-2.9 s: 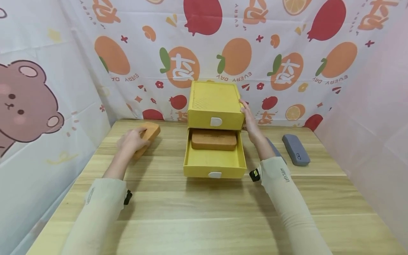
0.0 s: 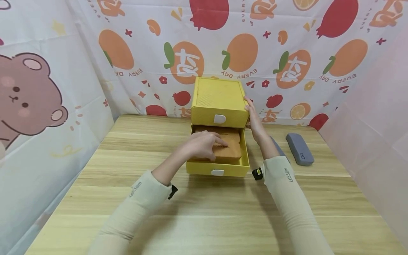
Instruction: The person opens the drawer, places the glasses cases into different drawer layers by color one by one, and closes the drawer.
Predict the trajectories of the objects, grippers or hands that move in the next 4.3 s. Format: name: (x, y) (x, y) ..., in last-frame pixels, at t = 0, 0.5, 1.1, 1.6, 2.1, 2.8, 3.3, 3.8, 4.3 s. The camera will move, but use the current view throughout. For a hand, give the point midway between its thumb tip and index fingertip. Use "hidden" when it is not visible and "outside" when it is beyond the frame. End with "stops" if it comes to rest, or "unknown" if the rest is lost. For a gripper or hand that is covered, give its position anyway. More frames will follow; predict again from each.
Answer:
left hand: (210, 153) (211, 157) (209, 157) (210, 159) (213, 153) (218, 179) (211, 179) (211, 178) (211, 168)

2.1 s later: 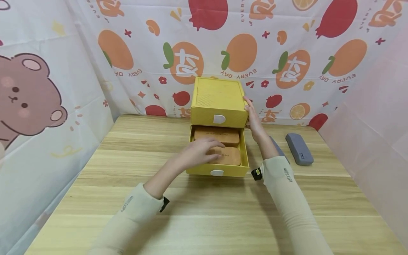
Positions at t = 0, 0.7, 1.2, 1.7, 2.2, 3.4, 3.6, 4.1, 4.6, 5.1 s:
orange-brown glasses case: (222, 155) (222, 155) (222, 155) (222, 155) (216, 148) hidden hidden hidden hidden hidden
yellow drawer with white handle: (218, 159) (218, 159) (217, 158) (217, 158) (217, 152) (217, 141) (217, 139) (217, 135) stops
left hand: (213, 153) (217, 179) (211, 179) (211, 178) (210, 168) (210, 148) (209, 144) (208, 139) (210, 137) (191, 95)

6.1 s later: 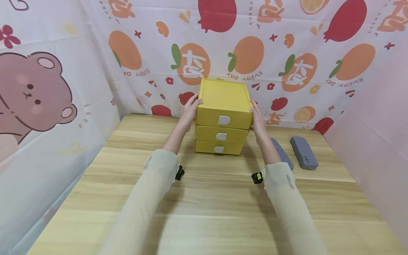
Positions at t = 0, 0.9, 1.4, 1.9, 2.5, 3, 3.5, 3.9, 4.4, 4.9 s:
yellow drawer with white handle: (219, 148) (219, 148) (219, 147) (218, 147) (219, 148) (219, 151) (219, 154) (219, 157) (218, 158) (218, 160)
right hand: (242, 102) (220, 146) (210, 147) (209, 146) (209, 148) (209, 154) (208, 160) (207, 164) (206, 168) (206, 171)

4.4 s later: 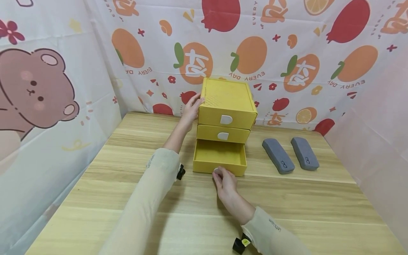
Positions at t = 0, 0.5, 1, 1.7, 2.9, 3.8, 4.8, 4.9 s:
right hand: (208, 167) (207, 170) (207, 174) (208, 178) (231, 183) (253, 149) (263, 151) (263, 151)

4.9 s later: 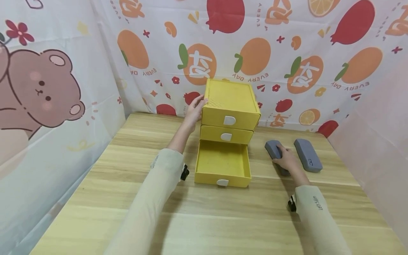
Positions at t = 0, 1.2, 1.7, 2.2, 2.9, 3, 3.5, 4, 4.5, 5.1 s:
gray glasses case: (279, 156) (271, 162) (267, 161) (250, 159) (232, 156) (230, 156) (223, 158) stops
right hand: (266, 152) (258, 160) (254, 159) (237, 159) (217, 157) (216, 157) (209, 160) (209, 163) (211, 164) (216, 163)

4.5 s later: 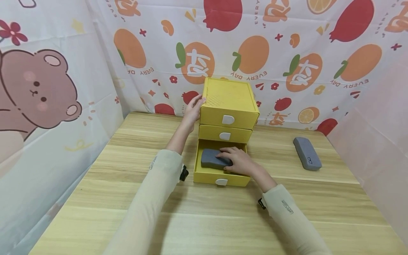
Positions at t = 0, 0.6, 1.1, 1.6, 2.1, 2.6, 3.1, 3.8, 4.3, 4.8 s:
gray glasses case: (307, 153) (307, 153) (307, 153) (307, 153) (307, 153) (307, 153) (308, 153) (307, 153) (299, 155) (298, 153)
right hand: (210, 164) (215, 162) (213, 158) (212, 156) (221, 151) (256, 142) (287, 147) (296, 155) (290, 157) (288, 153)

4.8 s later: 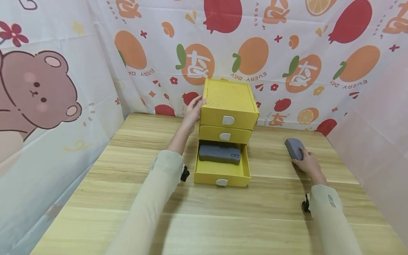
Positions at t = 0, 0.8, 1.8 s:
gray glasses case: (298, 154) (294, 155) (276, 155)
right hand: (288, 154) (284, 155) (267, 158)

